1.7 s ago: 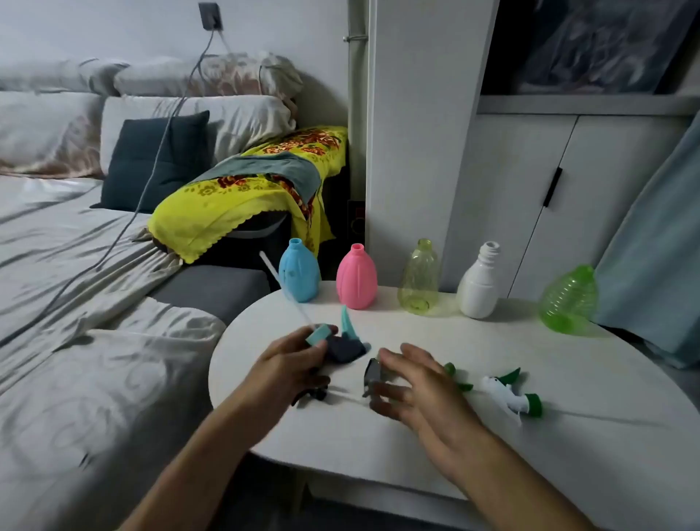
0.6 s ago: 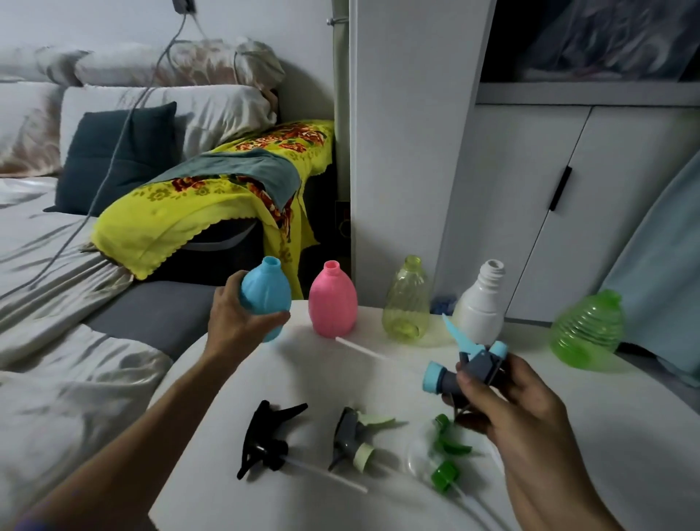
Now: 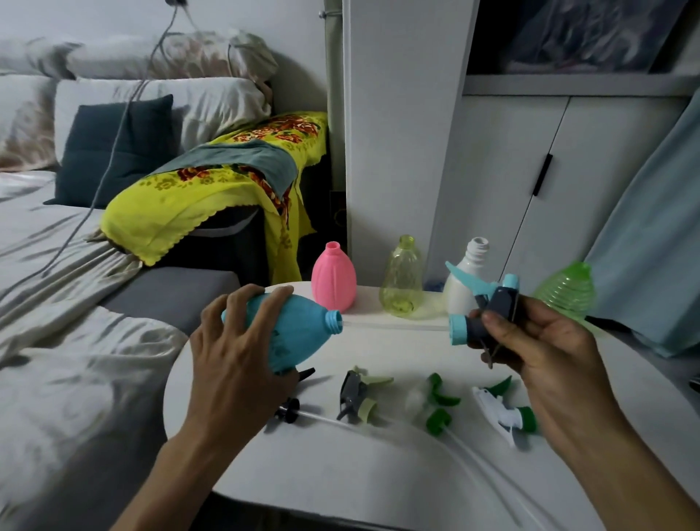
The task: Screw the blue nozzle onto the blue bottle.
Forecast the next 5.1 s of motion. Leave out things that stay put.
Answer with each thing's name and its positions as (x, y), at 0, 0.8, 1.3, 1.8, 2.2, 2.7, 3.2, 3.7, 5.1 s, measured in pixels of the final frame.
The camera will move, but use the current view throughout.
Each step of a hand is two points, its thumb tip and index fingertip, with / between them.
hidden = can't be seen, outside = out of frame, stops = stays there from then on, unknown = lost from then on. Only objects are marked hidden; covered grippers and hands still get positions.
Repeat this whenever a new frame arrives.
blue and gray spray nozzle: (494, 315) (429, 325) (412, 368) (437, 367) (449, 361) (445, 365) (449, 376) (437, 356) (453, 311)
blue bottle: (284, 328) (338, 349) (345, 366) (350, 360) (356, 366) (354, 364) (353, 362) (359, 359) (397, 401)
left hand: (288, 378)/(283, 298) (345, 401)/(338, 312) (350, 416)/(348, 326) (344, 405)/(350, 323) (359, 418)/(355, 322) (358, 414)/(355, 324) (366, 412)/(361, 324) (369, 412)/(361, 324) (418, 441)/(398, 353)
right hand: (485, 319)/(481, 295) (409, 354)/(433, 315) (401, 383)/(400, 348) (393, 391)/(409, 355) (408, 379)/(433, 343) (401, 388)/(419, 350) (458, 351)/(416, 356) (451, 325)/(414, 430) (429, 351)/(427, 326)

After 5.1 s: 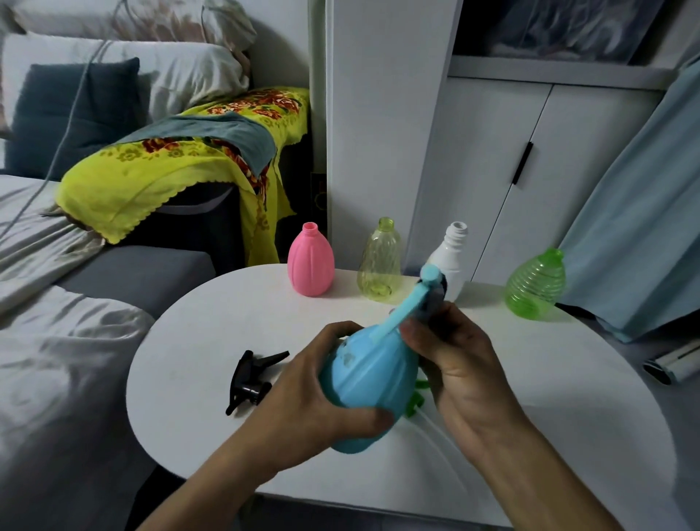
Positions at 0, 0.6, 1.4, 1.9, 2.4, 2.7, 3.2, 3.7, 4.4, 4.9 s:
blue and gray spray nozzle: (429, 292) (436, 272) (463, 295) (482, 286) (500, 294) (499, 296) (515, 292) (504, 286) (390, 281) (234, 205)
blue bottle: (369, 383) (381, 392) (406, 388) (410, 406) (401, 374) (398, 368) (411, 362) (405, 381) (360, 362) (250, 261)
left hand: (389, 423)/(373, 335) (389, 423)/(393, 341) (433, 459)/(408, 336) (417, 445)/(405, 346) (417, 425)/(402, 352) (418, 430)/(395, 332) (424, 443)/(398, 333) (393, 386)/(396, 340) (399, 407)/(373, 324) (266, 272)/(237, 239)
right hand: (403, 333)/(402, 308) (433, 311)/(396, 304) (401, 306)/(422, 345) (424, 301)/(451, 336) (436, 292)/(454, 327) (443, 288)/(459, 324) (462, 279)/(475, 317) (452, 284)/(469, 324) (334, 337)/(347, 315) (323, 396)/(326, 371)

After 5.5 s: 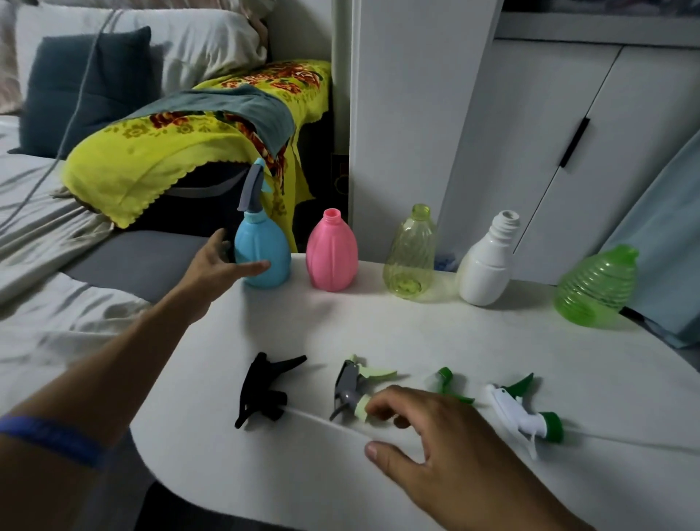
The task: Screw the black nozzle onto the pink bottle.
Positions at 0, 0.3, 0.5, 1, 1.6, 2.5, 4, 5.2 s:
black spray nozzle: (261, 388) (261, 388) (261, 402) (343, 404) (594, 256) (676, 251) (472, 323) (472, 398)
pink bottle: (331, 252) (331, 252) (331, 252) (331, 252) (331, 252) (324, 350) (346, 365) (347, 353)
left hand: (262, 268)/(237, 240) (262, 404)/(284, 339) (260, 425)/(292, 372) (362, 416)/(366, 331) (349, 259)/(305, 214) (346, 407)/(306, 304) (355, 440)/(353, 310) (345, 403)/(349, 298)
right hand: (357, 441)/(360, 399) (356, 437)/(361, 412) (357, 442)/(361, 420) (345, 442)/(345, 408) (560, 289)/(535, 267) (612, 287)/(609, 262) (428, 383)/(444, 308) (492, 343)/(460, 349)

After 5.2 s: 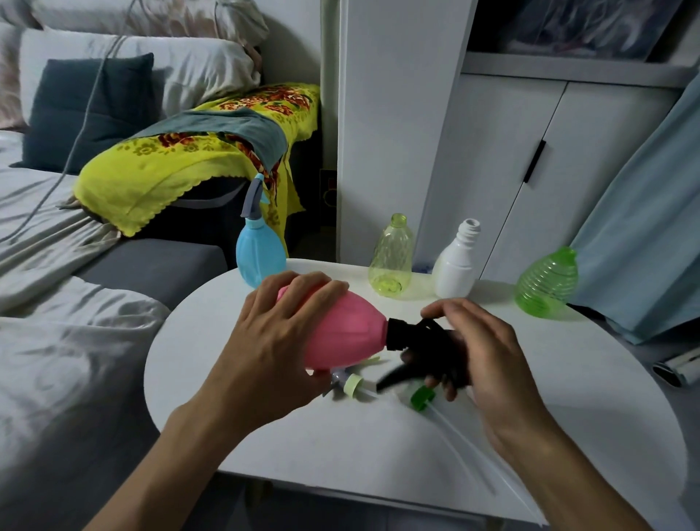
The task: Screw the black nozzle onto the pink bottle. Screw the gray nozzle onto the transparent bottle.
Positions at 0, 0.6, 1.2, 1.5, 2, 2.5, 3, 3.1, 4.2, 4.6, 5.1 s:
black spray nozzle: (429, 350) (427, 300) (469, 272) (474, 281) (444, 273) (507, 292) (514, 286) (505, 289) (329, 196) (332, 212) (332, 212)
pink bottle: (337, 327) (336, 325) (389, 383) (392, 415) (398, 375) (430, 409) (437, 389) (435, 392) (332, 259) (331, 264) (330, 265)
left hand: (335, 369)/(338, 285) (345, 369)/(333, 284) (393, 405)/(405, 329) (387, 396)/(424, 367) (433, 420)/(395, 319) (421, 454)/(443, 373) (448, 453)/(435, 342) (458, 455)/(435, 339) (356, 269)/(317, 230) (350, 278)/(314, 238) (328, 313)/(304, 285)
right hand: (445, 314)/(423, 320) (426, 318)/(420, 316) (467, 307)/(443, 289) (474, 307)/(442, 295) (437, 303)/(417, 294) (470, 305)/(474, 340) (466, 295)/(484, 338) (458, 296)/(478, 338) (411, 321)/(419, 299) (401, 329)/(405, 326) (352, 403)/(353, 386)

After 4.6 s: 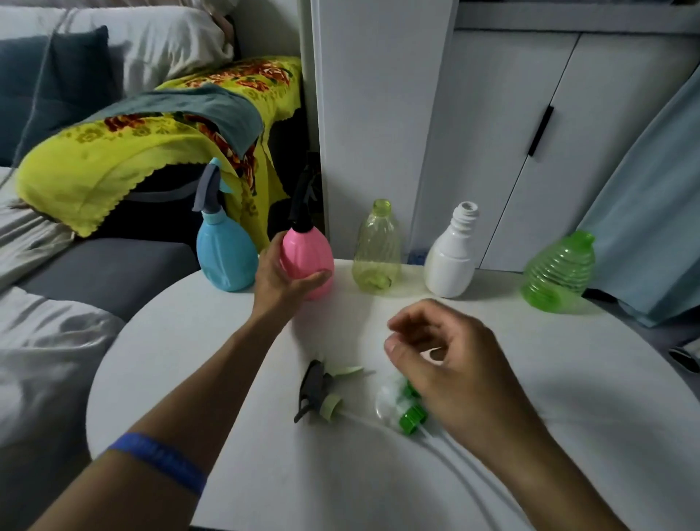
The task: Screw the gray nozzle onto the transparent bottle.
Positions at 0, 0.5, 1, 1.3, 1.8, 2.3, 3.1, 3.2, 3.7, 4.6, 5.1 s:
gray and pale green spray nozzle: (316, 390) (307, 397) (586, 244) outside outside (658, 216) (508, 267) (497, 272) (438, 298) (440, 334) (437, 352)
transparent yellowish bottle: (377, 249) (377, 249) (377, 249) (392, 251) (296, 335) (297, 336) (315, 337) (317, 339) (324, 348) (313, 360) (319, 364)
left hand: (328, 277)/(287, 232) (302, 320)/(274, 288) (400, 275)/(361, 222) (420, 252)/(386, 225) (331, 373)/(306, 300) (320, 374)/(300, 302) (343, 375)/(321, 301) (346, 376)/(323, 301) (361, 391)/(335, 307) (349, 400)/(335, 327) (352, 406)/(342, 325)
right hand: (378, 348)/(384, 344) (327, 432)/(330, 409) (549, 280)/(556, 267) (639, 260)/(648, 238) (662, 263)/(660, 248) (582, 260)/(584, 237) (461, 329)/(471, 286) (449, 333)/(461, 291) (397, 354)/(410, 309) (436, 324)/(411, 309) (403, 355)/(468, 296)

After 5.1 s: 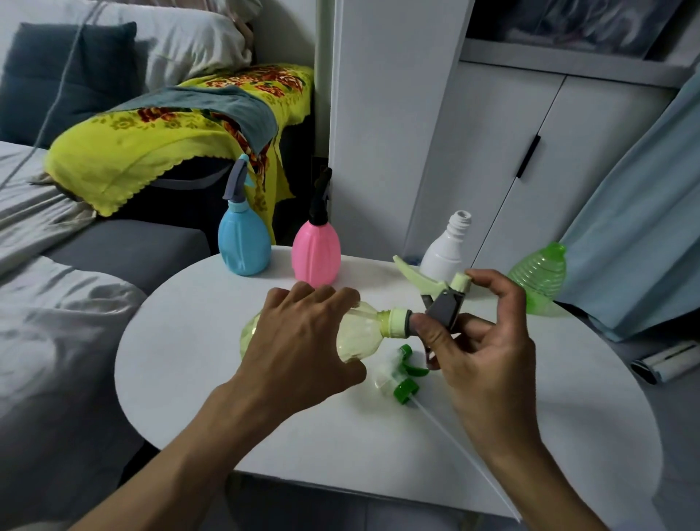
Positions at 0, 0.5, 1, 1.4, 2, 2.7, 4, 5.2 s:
gray and pale green spray nozzle: (440, 310) (412, 310) (426, 353) (418, 355) (433, 348) (443, 350) (445, 282) (488, 292)
transparent yellowish bottle: (334, 332) (322, 329) (334, 347) (327, 349) (323, 340) (327, 342) (385, 445) (423, 396)
left hand: (363, 364)/(356, 300) (348, 367)/(344, 303) (358, 389)/(361, 324) (355, 390)/(355, 324) (354, 380)/(352, 324) (352, 381)/(353, 319) (423, 415)/(434, 403) (465, 430)/(441, 342)
right hand: (412, 316)/(463, 275) (398, 358)/(411, 309) (389, 376)/(405, 343) (388, 375)/(392, 350) (393, 361)/(405, 329) (401, 349)/(408, 321) (443, 315)/(405, 306) (430, 295)/(438, 343)

